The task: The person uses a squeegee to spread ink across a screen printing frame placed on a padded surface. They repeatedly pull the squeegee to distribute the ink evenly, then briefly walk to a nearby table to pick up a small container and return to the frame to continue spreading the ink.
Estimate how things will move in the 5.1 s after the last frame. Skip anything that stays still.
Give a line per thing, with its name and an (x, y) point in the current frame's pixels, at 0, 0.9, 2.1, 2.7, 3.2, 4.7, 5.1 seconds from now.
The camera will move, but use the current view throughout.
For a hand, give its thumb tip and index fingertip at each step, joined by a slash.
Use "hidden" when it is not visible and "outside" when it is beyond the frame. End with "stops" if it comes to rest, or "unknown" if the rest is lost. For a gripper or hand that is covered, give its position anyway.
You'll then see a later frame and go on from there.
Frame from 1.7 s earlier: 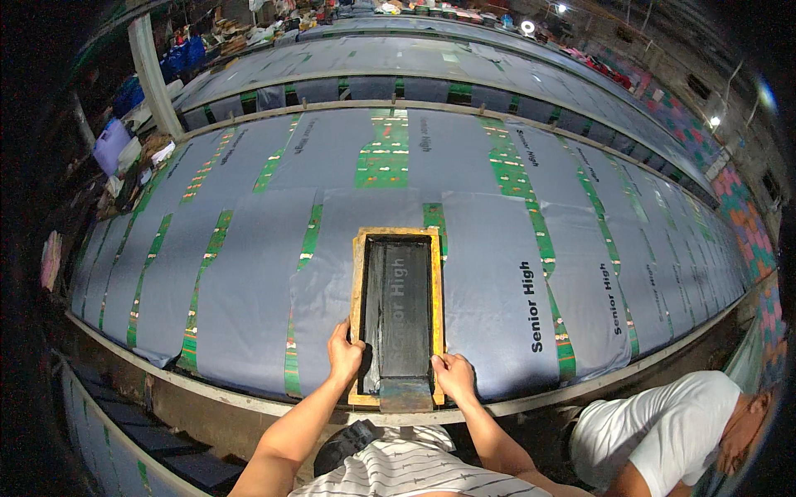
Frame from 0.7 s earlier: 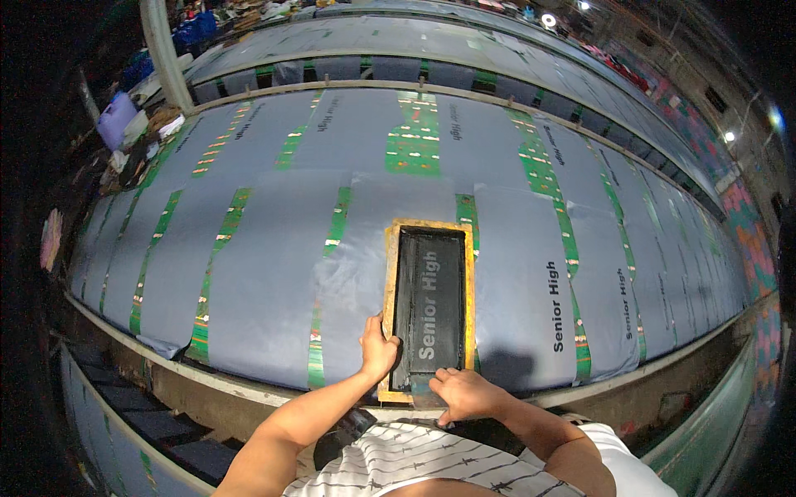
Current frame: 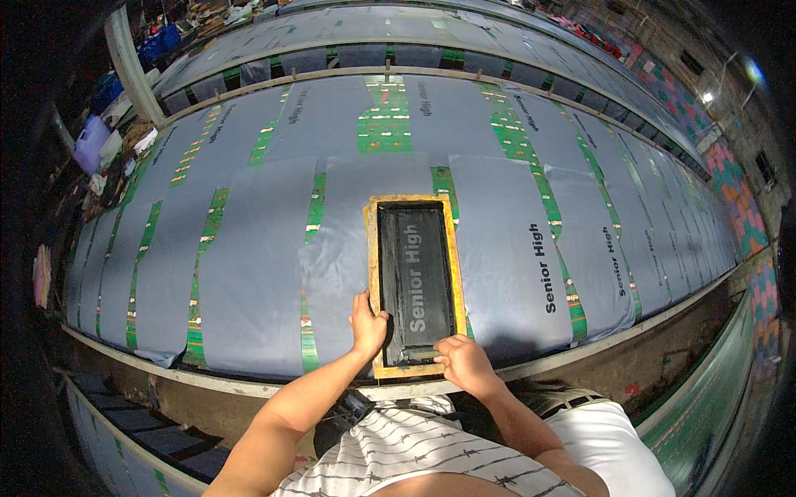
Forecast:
yellow wooden screen printing frame: (415, 283) (414, 283) (413, 284) (415, 283) (415, 282) (414, 272) (358, 274)
small ink-stained squeegee: (429, 354) (423, 297) (420, 210) (421, 264) (429, 356) (429, 365) (377, 366)
left hand: (383, 313)/(368, 290) (381, 315)/(368, 292) (382, 318)/(369, 294) (380, 315)/(369, 292) (381, 311)/(368, 289) (375, 316)/(361, 287) (321, 313)/(309, 283)
right hand: (439, 359)/(438, 353) (435, 311)/(426, 295) (423, 209)/(427, 204) (429, 270)/(430, 267) (440, 373)/(432, 357) (455, 325)/(462, 321) (403, 325)/(411, 323)

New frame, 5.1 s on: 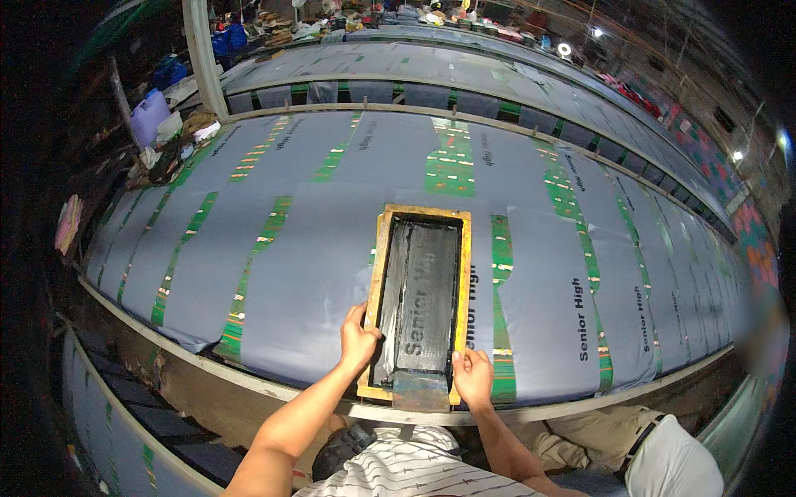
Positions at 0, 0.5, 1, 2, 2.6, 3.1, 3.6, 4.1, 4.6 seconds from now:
yellow wooden screen printing frame: (419, 302) (326, 291) (334, 291) (338, 308) stops
small ink-stained squeegee: (420, 391) (325, 376) (332, 372) (335, 387) (334, 380) (329, 367) (336, 357) (332, 362) (345, 290)
left hand: (376, 333)/(369, 303) (291, 315)/(287, 289) (298, 316)/(296, 289) (301, 329)/(298, 302) stops
right hand: (454, 355)/(460, 355) (354, 342)/(366, 340) (360, 338)/(372, 338) (366, 354)/(373, 357) (361, 356)/(372, 348) (331, 372)/(336, 369) (332, 363)/(341, 356) (343, 380)/(333, 362) (356, 303)/(349, 290)

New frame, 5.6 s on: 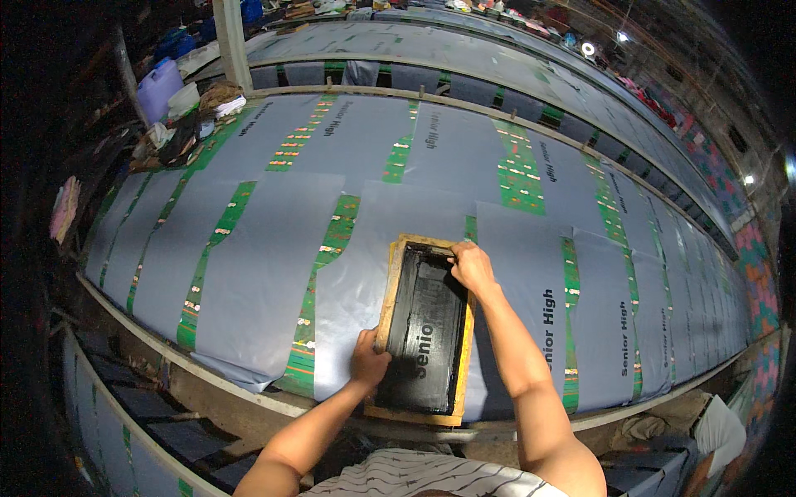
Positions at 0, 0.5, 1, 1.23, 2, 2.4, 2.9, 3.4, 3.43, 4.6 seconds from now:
yellow wooden screen printing frame: (424, 328) (425, 328) (425, 327) (427, 328) (423, 327) (430, 319) (344, 291) (276, 287) stops
small ink-stained squeegee: (448, 253) (441, 275) (427, 375) (422, 406) (419, 405) (421, 414) (341, 387) (269, 369) stops
left hand: (384, 353)/(380, 327) (383, 353)/(381, 327) (384, 350)/(378, 324) (385, 348)/(378, 322) (383, 348)/(375, 321) (380, 353)/(376, 325) (303, 316)/(299, 286) (244, 306)/(244, 280) stops
right hand: (452, 259)/(454, 254) (444, 286)/(445, 279) (435, 391)/(428, 374) (425, 423)/(423, 404) (460, 370)/(461, 367) (464, 375)/(467, 372) (383, 351)/(394, 350) (297, 336)/(313, 337) stops

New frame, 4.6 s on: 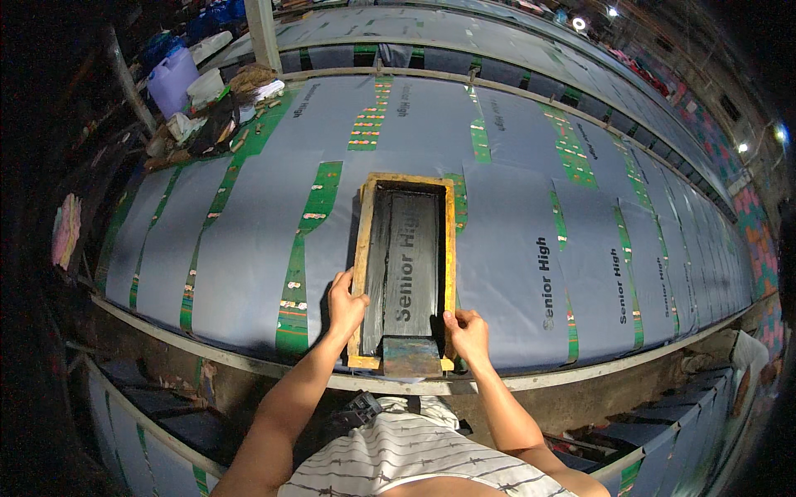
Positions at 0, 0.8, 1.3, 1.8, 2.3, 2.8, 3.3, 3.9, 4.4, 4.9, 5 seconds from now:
small ink-stained squeegee: (412, 357) (413, 361) (414, 360) (411, 360) (414, 361) (415, 361) (417, 341) (420, 345) (422, 262) (423, 222) (422, 234)
left hand: (362, 298)/(357, 269) (365, 306)/(363, 275) (367, 304)/(363, 276) (368, 306)/(363, 278) (371, 305)/(368, 280) (371, 308)/(367, 279) (375, 303)/(368, 277) (374, 305)/(369, 280) stops
right hand: (445, 313)/(452, 313) (444, 320)/(452, 319) (446, 321)/(455, 320) (442, 322)/(451, 320) (445, 322)/(454, 320) (423, 366)/(431, 343) (430, 358)/(428, 346) (434, 359)/(427, 344) (434, 270)/(431, 264) (436, 227)/(431, 220) (437, 239)/(432, 229)

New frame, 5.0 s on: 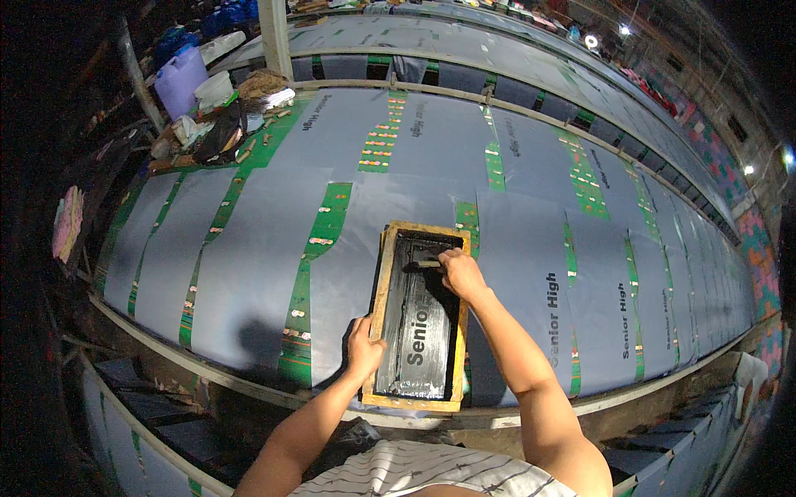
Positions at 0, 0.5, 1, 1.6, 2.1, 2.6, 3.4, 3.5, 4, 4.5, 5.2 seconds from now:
yellow wooden screen printing frame: (420, 316) (420, 316) (420, 315) (421, 314) (420, 316) (422, 315) (420, 315) (419, 316) (420, 300) (331, 283) (275, 289)
small ink-stained squeegee: (432, 263) (430, 237) (409, 331) (435, 259) (434, 255) (424, 372) (422, 393) (422, 392) (422, 397) (333, 375) (272, 368)
left hand: (379, 341)/(372, 315) (380, 342)/(373, 317) (380, 341)/(373, 316) (381, 342)/(373, 315) (379, 342)/(372, 318) (380, 339)/(374, 312) (378, 336)/(371, 309) (378, 334)/(371, 309) (372, 335)/(366, 303) (294, 310)/(290, 280) (245, 310)/(243, 283)
right hand: (447, 272)/(443, 261) (437, 253)/(435, 239) (431, 333)/(425, 325) (450, 270)/(448, 259) (447, 268)/(444, 256) (432, 393)/(433, 382) (459, 358)/(461, 355) (457, 358)/(459, 356) (457, 358)/(463, 353) (362, 338)/(376, 337) (290, 338)/(309, 341)

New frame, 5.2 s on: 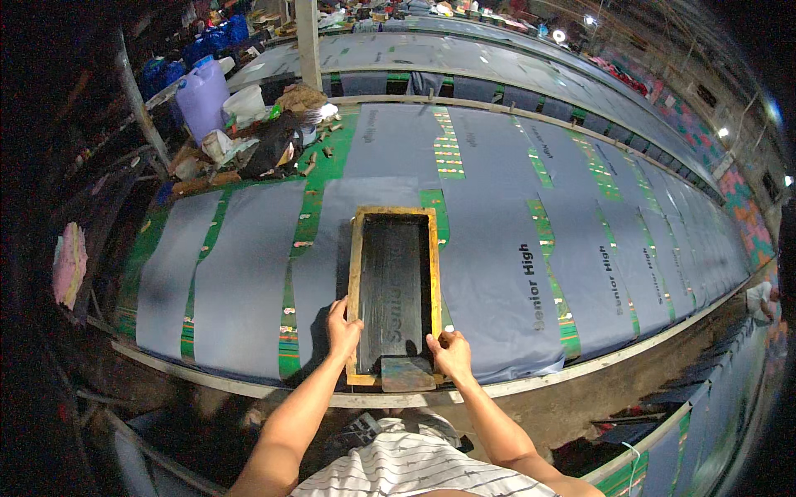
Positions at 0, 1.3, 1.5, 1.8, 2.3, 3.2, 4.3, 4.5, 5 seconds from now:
small ink-stained squeegee: (408, 374) (411, 373) (410, 375) (406, 360) (411, 371) (406, 261) (406, 238) (405, 262) (410, 364)
right hand: (427, 338)/(438, 338) (437, 339)/(444, 334) (415, 393)/(413, 370) (412, 371)/(413, 360) (421, 388)/(418, 374) (415, 269)/(408, 258) (415, 243)/(407, 235) (414, 272)/(408, 259) (417, 380)/(409, 360)

